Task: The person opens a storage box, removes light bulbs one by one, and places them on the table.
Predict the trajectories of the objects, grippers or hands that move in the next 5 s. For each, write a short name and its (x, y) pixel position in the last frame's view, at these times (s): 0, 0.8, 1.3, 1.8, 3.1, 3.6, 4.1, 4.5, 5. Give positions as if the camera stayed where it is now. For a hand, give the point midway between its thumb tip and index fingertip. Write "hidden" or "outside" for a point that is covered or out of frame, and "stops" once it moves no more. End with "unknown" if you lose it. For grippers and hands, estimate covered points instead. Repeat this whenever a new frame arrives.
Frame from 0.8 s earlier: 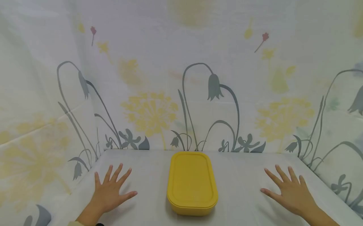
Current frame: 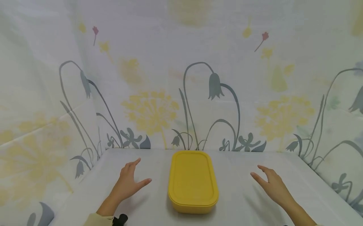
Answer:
yellow plastic box lid: (193, 178) (193, 178) (193, 178) (193, 178) (192, 178) (192, 175) (190, 169) (186, 167) (176, 164)
left hand: (148, 168) (161, 172) (167, 173) (172, 175) (174, 176) (173, 173) (171, 169) (166, 166) (156, 162)
right hand: (255, 169) (235, 171) (225, 173) (219, 176) unknown

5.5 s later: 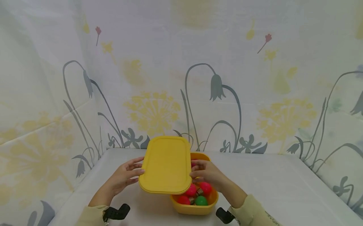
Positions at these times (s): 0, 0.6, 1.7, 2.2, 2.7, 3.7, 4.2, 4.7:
yellow plastic box lid: (166, 164) (155, 166) (129, 171) (125, 177) (126, 184) (127, 189) stops
left hand: (147, 163) (135, 165) (109, 170) unknown
right hand: (191, 167) (180, 167) (154, 176) (147, 184) (147, 189) (148, 195) (147, 186) (153, 175)

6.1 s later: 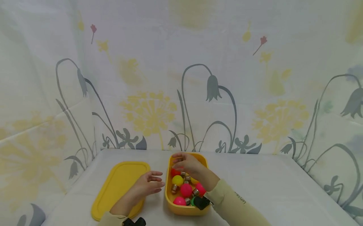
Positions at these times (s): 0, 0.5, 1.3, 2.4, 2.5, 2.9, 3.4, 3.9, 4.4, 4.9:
yellow light bulb: (177, 182) (177, 182) (177, 182) (181, 171) (182, 170) (185, 165) (196, 161) (210, 157) (220, 159) (228, 165)
right hand: (174, 161) (177, 164) (180, 180) (183, 171) (184, 170) (188, 164) (198, 159) (212, 156) (223, 158) (229, 164)

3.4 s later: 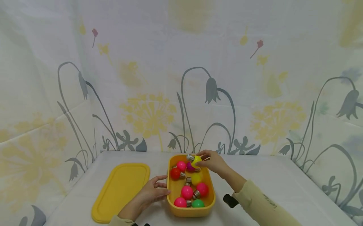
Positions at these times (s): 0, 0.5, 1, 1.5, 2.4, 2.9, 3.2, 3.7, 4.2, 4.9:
yellow light bulb: (196, 161) (209, 158) (220, 159) (227, 166) (227, 174) (225, 175) (224, 179) stops
right hand: (198, 160) (211, 157) (222, 158) (229, 165) (228, 173) (229, 171) (230, 168) (227, 165) (221, 161) (209, 157)

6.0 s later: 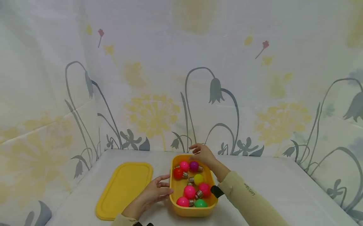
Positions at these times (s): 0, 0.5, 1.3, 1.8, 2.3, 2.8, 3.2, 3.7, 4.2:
red light bulb: (179, 173) (179, 173) (179, 173) (178, 174) (178, 171) (180, 167) (184, 165) (191, 165) (198, 167)
right hand: (191, 153) (184, 158) (182, 172) (181, 174) (181, 172) (182, 167) (185, 166) (192, 165) (200, 168)

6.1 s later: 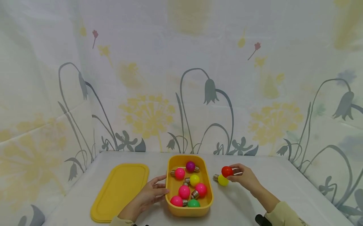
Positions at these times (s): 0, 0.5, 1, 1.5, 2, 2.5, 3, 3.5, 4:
red light bulb: (228, 171) (235, 173) (235, 175) (233, 179) stops
right hand: (229, 172) (236, 173) (236, 175) (234, 179) (236, 177) (237, 173) (234, 170) (229, 167) (222, 166)

